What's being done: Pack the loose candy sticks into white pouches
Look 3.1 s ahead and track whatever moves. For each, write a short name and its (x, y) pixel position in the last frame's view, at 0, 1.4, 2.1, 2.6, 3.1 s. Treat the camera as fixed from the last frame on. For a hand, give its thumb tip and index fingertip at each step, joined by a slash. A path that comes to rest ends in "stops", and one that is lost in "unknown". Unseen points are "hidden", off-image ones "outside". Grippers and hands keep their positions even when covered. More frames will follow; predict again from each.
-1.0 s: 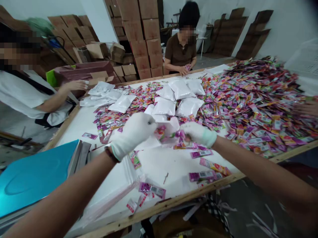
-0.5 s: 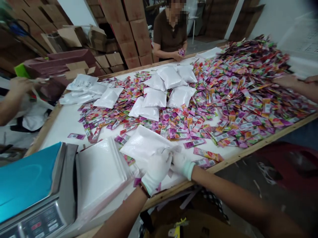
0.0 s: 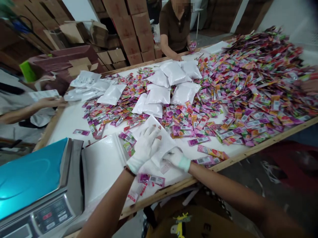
white padded pouch: (155, 140) (157, 137) (157, 136) (152, 141) (89, 99)
left hand: (160, 140)/(162, 132) (171, 147)/(173, 140) (152, 152)/(150, 155) unknown
right hand: (161, 155)/(158, 154) (183, 172)/(179, 172) (173, 138)/(170, 133) (170, 139)/(166, 136) (191, 126)/(195, 113)

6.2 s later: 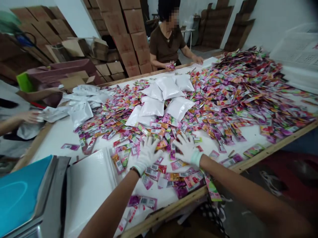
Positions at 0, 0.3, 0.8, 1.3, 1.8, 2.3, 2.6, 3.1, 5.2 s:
bunch of colorful candy sticks: hidden hidden hidden hidden (196, 150) (189, 160) (192, 156) (184, 167) (167, 184)
small handful of candy sticks: hidden hidden hidden (177, 162) (161, 158) (150, 165) (143, 159) (145, 174) (153, 181)
left hand: (160, 151)/(158, 139) (154, 158)/(153, 146) (162, 162)/(164, 158) (175, 166)/(177, 158) (159, 163)/(160, 161) (148, 169)/(149, 166) (144, 163)/(145, 158) (146, 179)/(147, 178) (150, 185)/(152, 179)
right hand: (176, 152)/(175, 139) (196, 135)/(194, 128) (220, 192)/(210, 191) (189, 161)/(184, 157) (198, 154)/(193, 150) (192, 163)/(187, 157) (194, 161)/(188, 153) (187, 169)/(181, 162) (174, 186)/(165, 179)

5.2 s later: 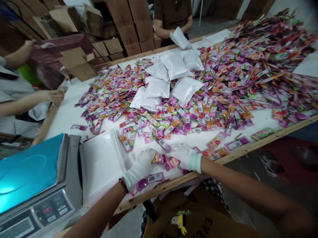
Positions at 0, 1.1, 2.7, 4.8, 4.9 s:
white padded pouch: (102, 164) (102, 164) (102, 164) (106, 158) (122, 153)
bunch of colorful candy sticks: (172, 161) hidden (158, 125) (164, 148) (169, 145)
small handful of candy sticks: (158, 159) hidden (153, 142) hidden hidden
right hand: (178, 163)/(170, 158) (144, 124)/(146, 120) (160, 130)/(161, 126) (161, 153)/(164, 152) (164, 151)/(163, 139)

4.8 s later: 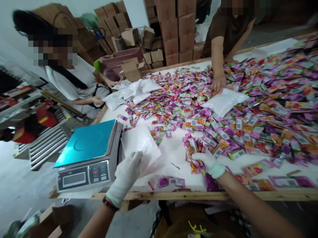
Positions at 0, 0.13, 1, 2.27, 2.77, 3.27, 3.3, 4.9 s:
white padded pouch: (140, 145) (153, 146) (165, 138) (179, 138) (188, 132) (192, 131) (197, 126) (191, 128)
bunch of colorful candy sticks: (194, 153) (198, 151) (190, 151) (198, 115) (196, 115) (196, 105) (196, 103) (181, 120)
left hand: (142, 159)/(142, 158) (166, 158)/(167, 154) (186, 151)/(187, 145) (180, 118)/(179, 125) (178, 113)/(177, 118) (175, 110)/(172, 116) (175, 109)/(172, 115) (177, 111)/(174, 113)
right hand: (190, 156)/(193, 157) (192, 155)/(193, 144) (189, 164)/(190, 156) unknown

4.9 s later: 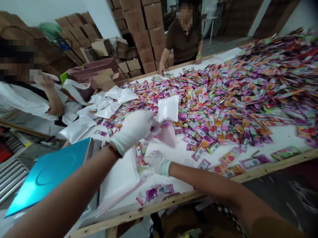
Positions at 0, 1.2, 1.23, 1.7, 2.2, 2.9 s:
white padded pouch: (163, 136) (166, 147) (164, 147) (173, 151) (169, 147) (170, 147)
left hand: (153, 120)/(150, 123) (189, 165)/(190, 164) (189, 165)/(190, 163) (169, 145)/(171, 136) (184, 148)/(184, 140) (181, 156)/(185, 149)

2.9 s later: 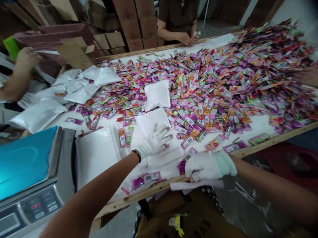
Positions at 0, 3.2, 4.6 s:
white padded pouch: (157, 137) (37, 115) (37, 115)
left hand: (168, 146)/(172, 138) (162, 137)/(159, 126) (140, 135)/(138, 134)
right hand: (188, 175)/(185, 177) (185, 131)/(186, 119) (166, 137)/(166, 136)

